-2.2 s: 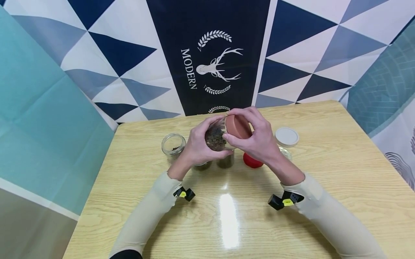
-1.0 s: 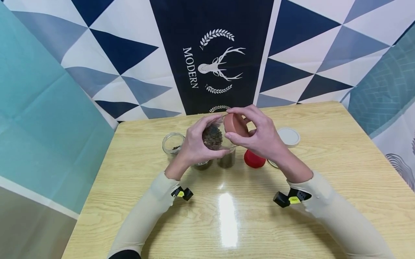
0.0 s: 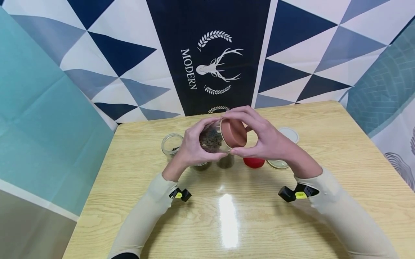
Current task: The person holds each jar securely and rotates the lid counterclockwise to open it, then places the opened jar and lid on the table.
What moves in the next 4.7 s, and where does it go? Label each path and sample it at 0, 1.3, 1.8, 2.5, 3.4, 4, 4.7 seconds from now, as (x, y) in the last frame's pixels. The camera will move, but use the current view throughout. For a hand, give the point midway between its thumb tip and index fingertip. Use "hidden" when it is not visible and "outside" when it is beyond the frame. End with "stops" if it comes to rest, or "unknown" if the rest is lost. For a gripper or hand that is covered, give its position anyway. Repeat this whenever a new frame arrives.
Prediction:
right hand: (234, 134) (233, 127) (233, 134) (234, 130) (234, 125) (234, 132) (235, 132)

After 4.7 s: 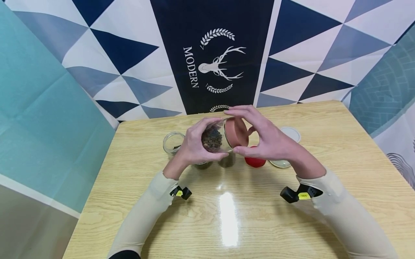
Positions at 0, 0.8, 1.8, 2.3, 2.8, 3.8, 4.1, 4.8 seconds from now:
clear jar of dried leaves: (216, 136) (216, 135) (215, 135) (214, 135) (214, 135) (214, 136) (214, 135) (207, 133)
reddish-brown screw lid: (237, 132) (235, 130) (235, 133) (234, 130) (234, 130) (235, 132) (236, 132) (256, 132)
left hand: (230, 137) (230, 136) (229, 136) (228, 136) (228, 135) (227, 135) (226, 135) (216, 134)
right hand: (237, 131) (239, 124) (237, 134) (239, 125) (240, 122) (236, 132) (237, 133) (257, 132)

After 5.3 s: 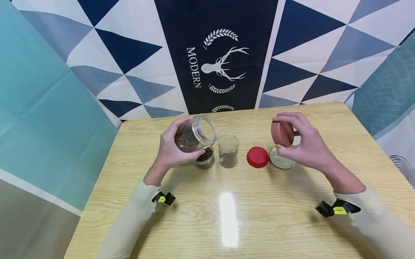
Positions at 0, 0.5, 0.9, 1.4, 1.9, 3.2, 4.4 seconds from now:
clear jar of dried leaves: (195, 134) (172, 135) (171, 134) (171, 133) (172, 134) (172, 135) (166, 140)
reddish-brown screw lid: (283, 133) (306, 134) (309, 139) (314, 144) (313, 151) (309, 156) (307, 155)
left hand: (204, 134) (181, 135) (179, 133) (179, 133) (180, 133) (181, 136) (175, 137)
right hand: (283, 133) (305, 134) (309, 140) (314, 148) (312, 155) (310, 158) (308, 154)

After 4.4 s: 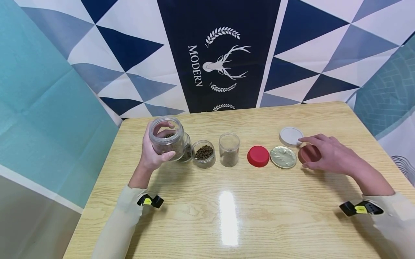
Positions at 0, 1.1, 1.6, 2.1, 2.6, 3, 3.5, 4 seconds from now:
clear jar of dried leaves: (167, 138) (148, 136) (146, 134) (149, 136) (153, 141) (155, 143) stops
left hand: (176, 135) (156, 132) (153, 131) (156, 134) (162, 139) (164, 142) (165, 145) (164, 145)

